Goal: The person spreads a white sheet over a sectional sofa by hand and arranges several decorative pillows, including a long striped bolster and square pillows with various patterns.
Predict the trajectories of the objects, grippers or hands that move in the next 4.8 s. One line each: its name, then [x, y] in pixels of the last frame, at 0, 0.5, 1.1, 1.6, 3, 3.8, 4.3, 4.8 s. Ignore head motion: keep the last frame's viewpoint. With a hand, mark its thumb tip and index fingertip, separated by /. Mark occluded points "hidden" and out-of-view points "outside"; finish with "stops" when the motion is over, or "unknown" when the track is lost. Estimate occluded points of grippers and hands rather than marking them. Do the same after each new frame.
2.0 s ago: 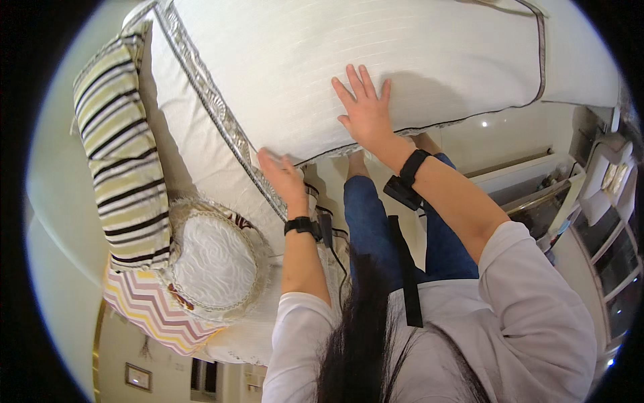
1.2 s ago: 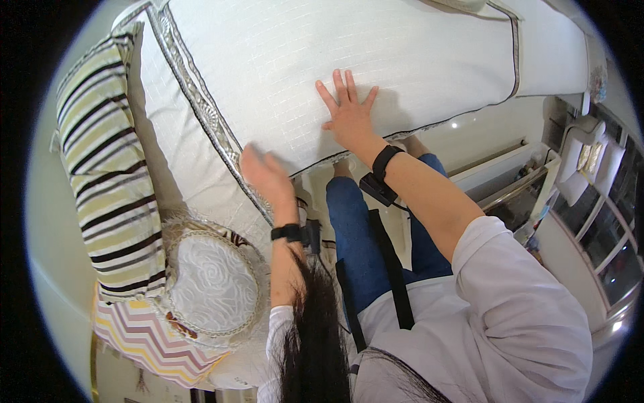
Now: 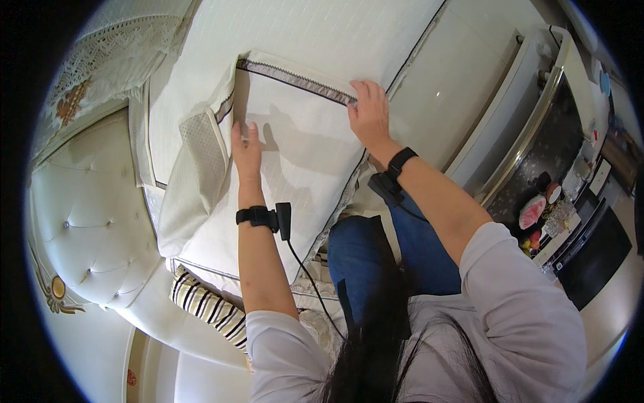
white sofa cover with brown trim: [277, 166] [269, 170] [262, 174] [262, 174] [258, 166] [251, 175] [263, 173] [246, 172]
left hand: [255, 125]/[240, 122] [178, 120]/[186, 111] [188, 221]/[200, 211] [211, 354]/[214, 348] [162, 229]/[168, 223] [162, 226]/[165, 221] [168, 235]/[170, 230] [163, 219]/[168, 202]
right hand: [351, 105]/[354, 82] [350, 90]/[351, 83] [205, 137]/[207, 129] [334, 242]/[344, 238] [118, 89]/[119, 96] [129, 99]/[130, 105] [147, 115]/[151, 110] [140, 122]/[141, 118]

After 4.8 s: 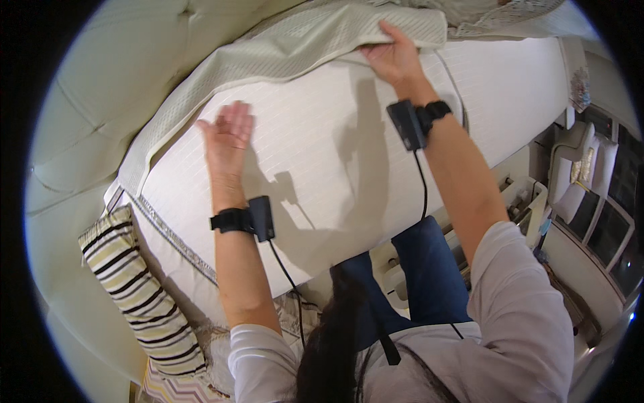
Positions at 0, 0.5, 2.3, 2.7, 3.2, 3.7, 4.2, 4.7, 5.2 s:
white sofa cover with brown trim: [302, 156] [288, 156] [282, 153] [280, 150] [274, 145] [339, 156] [328, 163] [315, 147] [316, 151]
fringed lace backrest cover: [493, 14] [493, 14] [488, 23] [511, 29] [533, 33] [528, 31] [517, 27] [501, 26] [475, 19]
left hand: [197, 122]/[229, 107] [334, 52]/[352, 57] [394, 31]/[387, 26] [388, 21]/[380, 20] [408, 23]/[404, 8] outside [367, 14]/[365, 7] [365, 17]/[359, 14] [385, 48]/[381, 31]
right hand: [383, 20]/[370, 16] [384, 71]/[370, 63] [456, 12]/[442, 8] [482, 10]/[469, 0] [519, 20]/[492, 3] [511, 22]/[491, 7] [501, 18]/[482, 5] [487, 18]/[470, 6] [465, 77]/[454, 72]

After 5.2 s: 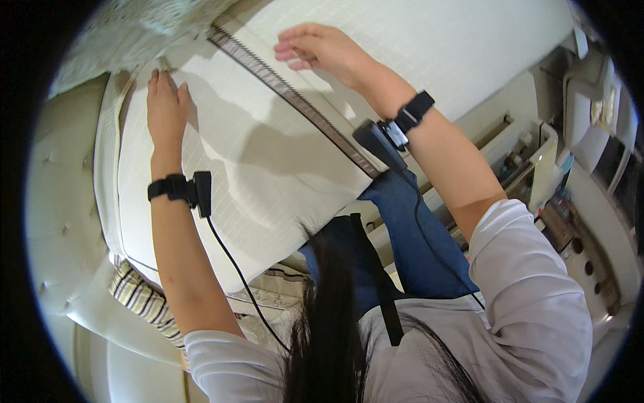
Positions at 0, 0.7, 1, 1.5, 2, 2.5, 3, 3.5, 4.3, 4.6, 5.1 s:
white sofa cover with brown trim: [236, 156] [314, 221] [315, 208] [324, 208] [312, 209] [273, 209] [252, 205] [253, 209] [245, 225] [248, 203] [238, 240]
left hand: [185, 78]/[170, 65] [371, 140]/[384, 129] [364, 144]/[370, 136] [361, 118]/[357, 115] [362, 128]/[366, 121] [265, 197]/[253, 177] [248, 216]/[226, 204] [232, 239]/[212, 234] [240, 280]/[235, 279] [233, 274]/[236, 275] [226, 283]/[226, 283]
right hand: [295, 39]/[285, 37] [390, 152]/[389, 144] [373, 154]/[379, 145] [375, 160]/[377, 148] [384, 154]/[389, 149] [370, 159]/[383, 149] [387, 142]/[398, 137] [384, 137]/[393, 135] [311, 234]/[311, 230] [278, 261]/[274, 257] [263, 268]/[260, 265]

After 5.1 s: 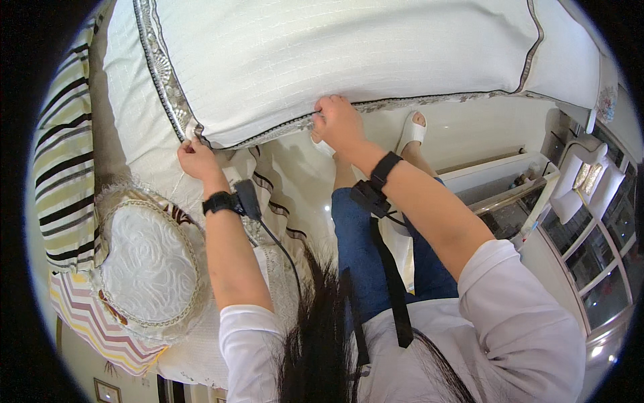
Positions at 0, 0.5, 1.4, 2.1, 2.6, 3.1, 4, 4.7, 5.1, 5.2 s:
white sofa cover with brown trim: [327, 45] [327, 37] [318, 25] [330, 4] [370, 1] outside [378, 3] outside outside outside
left hand: [197, 135]/[194, 140] [231, 47]/[206, 32] [164, 56]/[164, 67] [205, 9]/[182, 2] outside outside [437, 98]/[430, 100] [414, 87]/[408, 92] [460, 43]/[452, 50] [458, 11]/[448, 18]
right hand: [319, 116]/[320, 106] [305, 55]/[298, 20] [297, 44]/[296, 8] [311, 39]/[314, 4] [434, 27]/[443, 2] [515, 77]/[528, 82] [503, 97]/[506, 97] [501, 87]/[501, 89] [519, 62]/[517, 61] [515, 41]/[511, 40]

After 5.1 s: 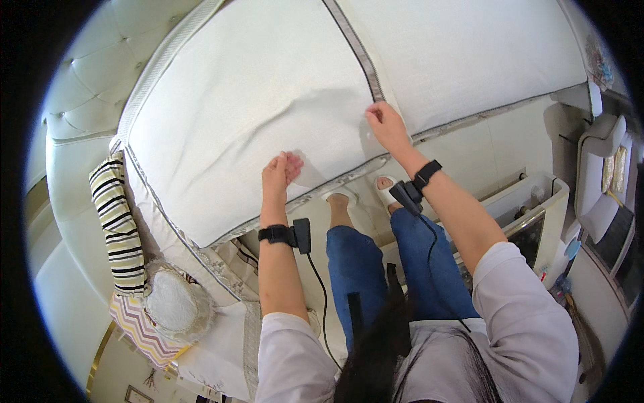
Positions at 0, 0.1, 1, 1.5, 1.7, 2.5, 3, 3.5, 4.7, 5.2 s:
white sofa cover with brown trim: [252, 116] [252, 116] [252, 116] [274, 89] [266, 90] [260, 81] [241, 81] [243, 108] [207, 119] [193, 139]
left hand: [282, 153]/[291, 155] [259, 134]/[269, 135] [230, 21]/[241, 22] [229, 3]/[239, 0] [238, 17]/[249, 18] outside/[207, 2] [215, 7]/[209, 8] [154, 72]/[149, 77] [148, 108]/[136, 111] [129, 141]/[131, 142]
right hand: [369, 113]/[372, 111] [345, 98]/[347, 97] outside outside outside outside outside [206, 40]/[198, 27] [192, 59]/[184, 48] [187, 46]/[188, 42]

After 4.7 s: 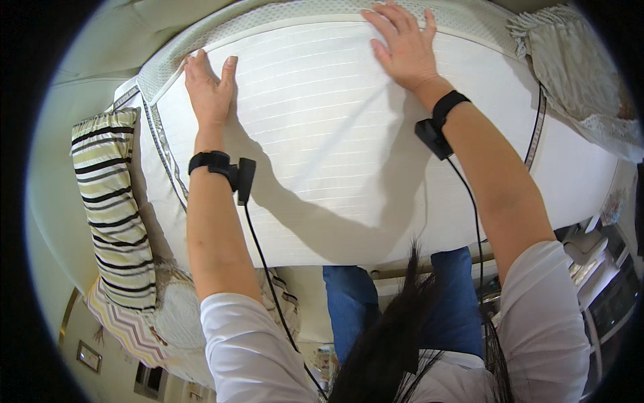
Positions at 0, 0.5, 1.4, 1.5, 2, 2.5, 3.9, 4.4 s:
white sofa cover with brown trim: [332, 131] [283, 141] [288, 139] [302, 133] [358, 139] [347, 147] [318, 145] [301, 143]
left hand: [235, 56]/[201, 48] [158, 85]/[161, 89] [189, 80]/[166, 69] [191, 85]/[166, 75] [209, 171]/[189, 167] [333, 211]/[297, 202] [187, 105]/[189, 113] [156, 107]/[151, 116]
right hand: [378, 41]/[373, 11] [387, 18]/[386, 8] [270, 51]/[267, 21] [271, 49]/[269, 17] [294, 124]/[294, 88] [401, 219]/[392, 195] [289, 171]/[306, 144] [304, 142]/[323, 116]

